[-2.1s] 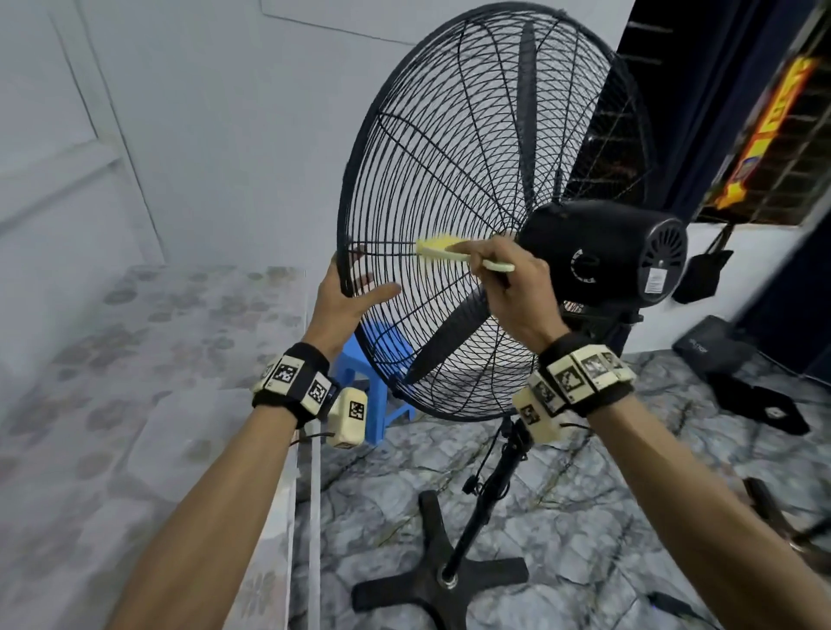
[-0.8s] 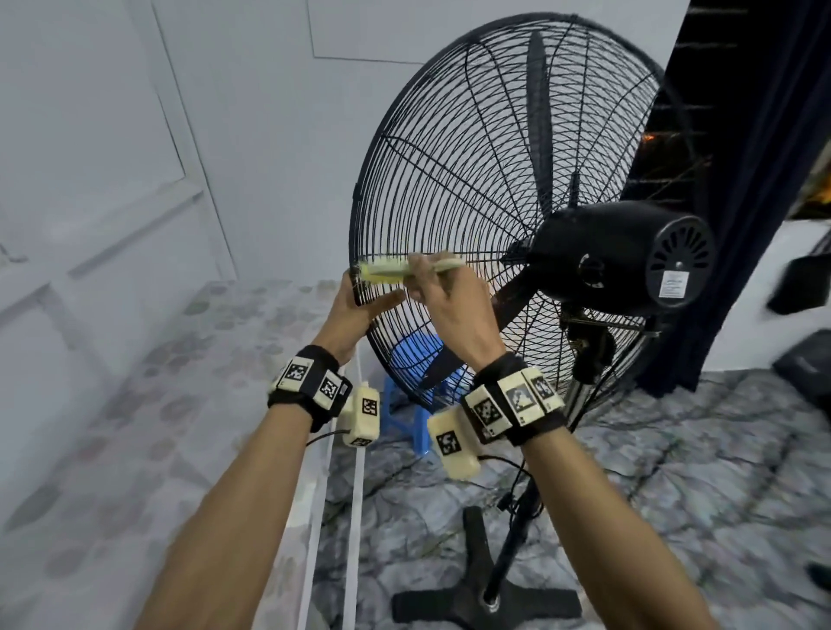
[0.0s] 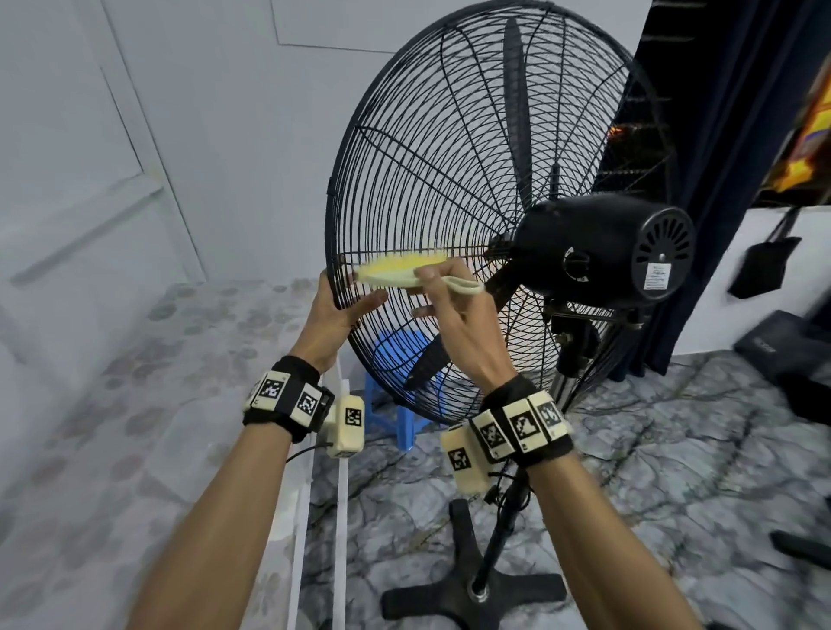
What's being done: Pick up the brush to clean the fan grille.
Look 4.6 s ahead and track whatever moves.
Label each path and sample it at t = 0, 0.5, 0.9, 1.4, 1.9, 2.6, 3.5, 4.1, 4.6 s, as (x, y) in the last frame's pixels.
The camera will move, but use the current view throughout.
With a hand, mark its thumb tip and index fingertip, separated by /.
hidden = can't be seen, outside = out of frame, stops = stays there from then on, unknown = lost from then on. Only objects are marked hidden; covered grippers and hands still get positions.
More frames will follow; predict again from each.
yellow-bristled hand brush: (408, 273) (491, 260) (488, 262) (469, 265) (496, 287) (483, 281) (502, 281) (495, 283) (492, 280)
right hand: (433, 271)/(432, 283) (511, 261)/(505, 266) (515, 268)/(506, 267) (487, 278)/(485, 278) (520, 286)/(513, 289) (511, 252)/(497, 277) (497, 284)/(505, 254) (511, 267)/(530, 249) (507, 256)/(524, 241)

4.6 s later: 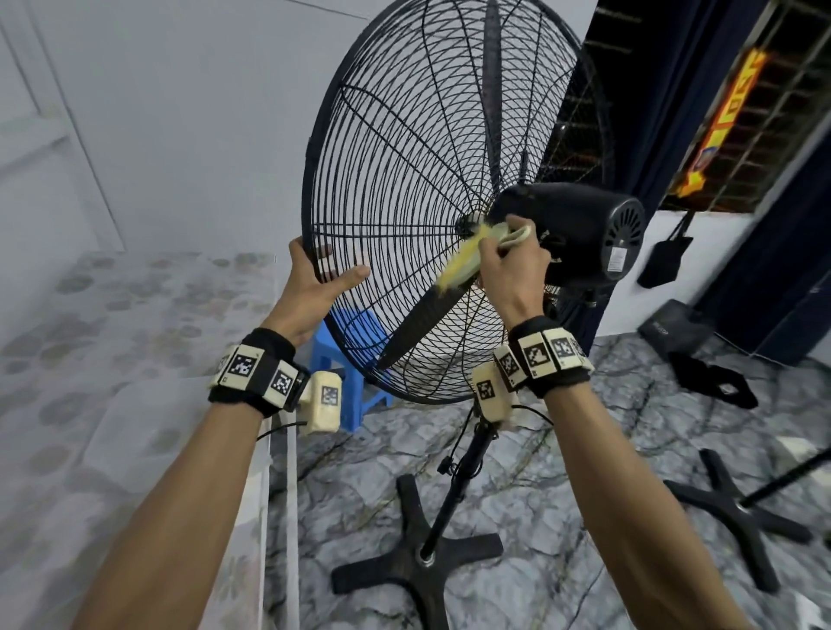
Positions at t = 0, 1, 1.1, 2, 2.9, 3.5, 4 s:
yellow-bristled hand brush: (473, 257) (460, 273) (459, 250) (438, 267) (426, 293) (426, 274) (422, 255)
left hand: (365, 266)/(322, 236) (369, 268)/(323, 236) (371, 270)/(324, 237) (367, 267)/(320, 234) (336, 239)/(323, 226) (343, 238)/(320, 218) (344, 240)/(325, 217)
right hand: (489, 234)/(503, 221) (479, 250)/(484, 262) (484, 241)/(493, 252) (455, 264)/(466, 281) (434, 286)/(451, 298) (440, 270)/(455, 281) (436, 254)/(445, 266)

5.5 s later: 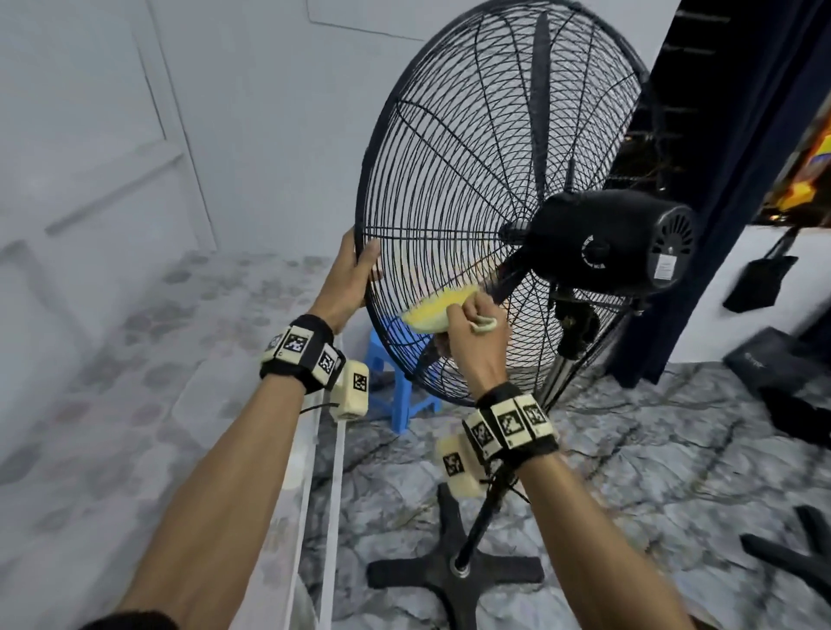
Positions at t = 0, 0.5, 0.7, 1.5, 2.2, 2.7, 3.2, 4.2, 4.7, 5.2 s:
yellow-bristled hand brush: (443, 313) (429, 324) (416, 265) (421, 330) (409, 251) (405, 278) (379, 245) (380, 251) (415, 332) (451, 346)
left hand: (373, 237)/(370, 223) (364, 234)/(372, 228) (345, 226)/(380, 232) (355, 244)/(368, 231) (329, 217)/(371, 229) (327, 220)/(368, 230) (307, 216)/(374, 234) (301, 219)/(367, 232) (396, 270)/(385, 270) (403, 275)/(383, 284)
right hand: (451, 311)/(464, 323) (428, 328)/(438, 340) (423, 273)/(434, 288) (432, 327)/(434, 331) (385, 262)/(388, 268) (381, 294)/(388, 303) (346, 275)/(353, 277) (357, 291)/(362, 289) (398, 361)/(412, 364) (429, 364)/(436, 378)

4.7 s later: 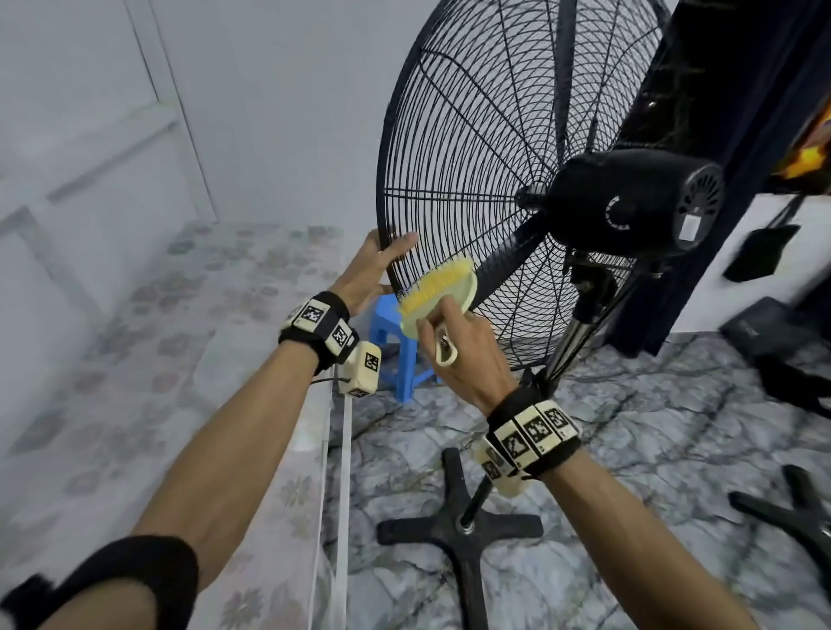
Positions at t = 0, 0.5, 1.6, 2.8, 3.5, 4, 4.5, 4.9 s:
yellow-bristled hand brush: (439, 295) (473, 309) (505, 287) (532, 262) (529, 267) (541, 254) (541, 254) (535, 260)
left hand: (418, 232)/(403, 235) (425, 238)/(401, 249) (434, 256)/(399, 248) stops
right hand: (422, 323)/(436, 326) (452, 327)/(458, 341) (512, 295)/(535, 272) (546, 269)/(574, 254) (552, 276)/(562, 267) (572, 255)/(583, 252) (570, 254)/(574, 249) (568, 256)/(570, 254)

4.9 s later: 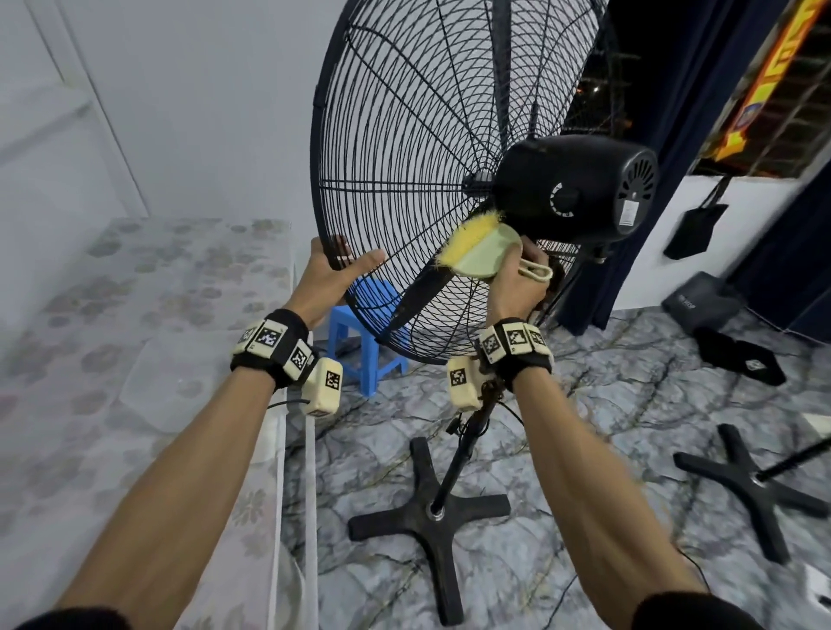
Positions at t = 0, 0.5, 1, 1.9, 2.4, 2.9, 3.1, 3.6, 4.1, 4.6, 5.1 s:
yellow-bristled hand brush: (483, 249) (483, 259) (502, 252) (493, 255) (489, 246) (490, 259) (480, 243) (481, 254) (485, 262) (481, 255) (470, 248)
left hand: (380, 251)/(345, 241) (380, 250)/(344, 243) (391, 271)/(350, 253) (401, 293)/(369, 280) (401, 301)/(373, 281) (394, 306)/(377, 284) (395, 308)/(378, 287) (396, 302)/(377, 279) (393, 302)/(375, 279) (396, 305)/(379, 281) (401, 298)/(375, 275)
right hand: (515, 245)/(518, 243) (524, 250)/(521, 248) (521, 230)/(522, 224) (498, 239)/(503, 221) (501, 226)/(507, 211) (502, 237)/(510, 226) (499, 221)/(506, 211) (507, 229)/(512, 224) (507, 235)/(513, 233) (507, 230)/(512, 228) (499, 226)/(498, 224)

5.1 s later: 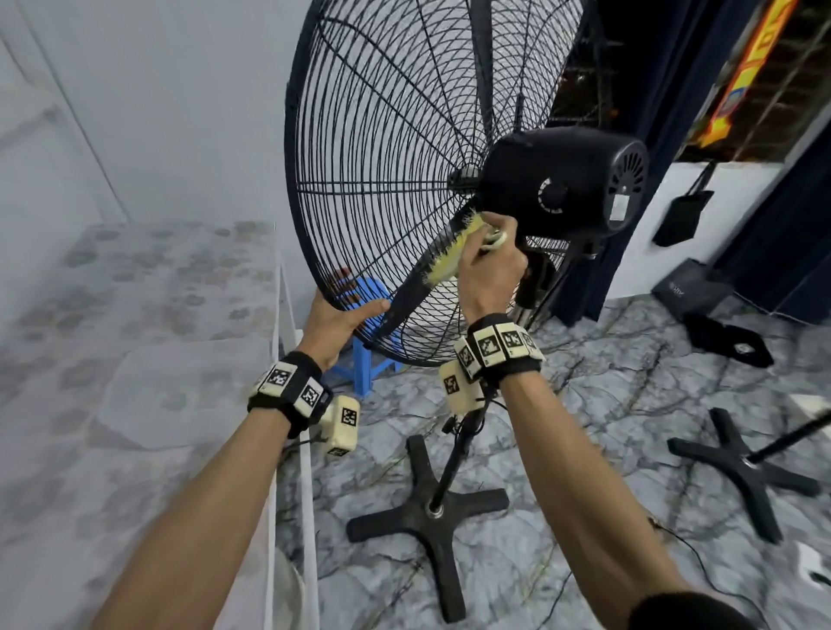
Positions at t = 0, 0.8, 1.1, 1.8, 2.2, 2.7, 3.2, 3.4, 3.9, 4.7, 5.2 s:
yellow-bristled hand brush: (458, 248) (463, 278) (462, 281) (441, 272) (442, 296) (430, 289) (428, 287) (429, 316) (425, 324) (460, 336) (453, 336)
left hand: (388, 302)/(361, 279) (390, 301)/(369, 289) (388, 305)/(363, 296) (390, 304)/(365, 295) (391, 304)/(367, 296) (391, 304)/(364, 291) (384, 289)/(367, 289) (366, 273)/(365, 276) stops
right hand: (487, 225)/(486, 222) (482, 259)/(496, 241) (479, 260)/(491, 252) (460, 261)/(459, 267) (457, 282)/(457, 288) (444, 279)/(444, 282) (444, 278)/(442, 282) (437, 300)/(437, 303) (434, 309)/(436, 314) (470, 329)/(493, 304) (451, 333)/(461, 322)

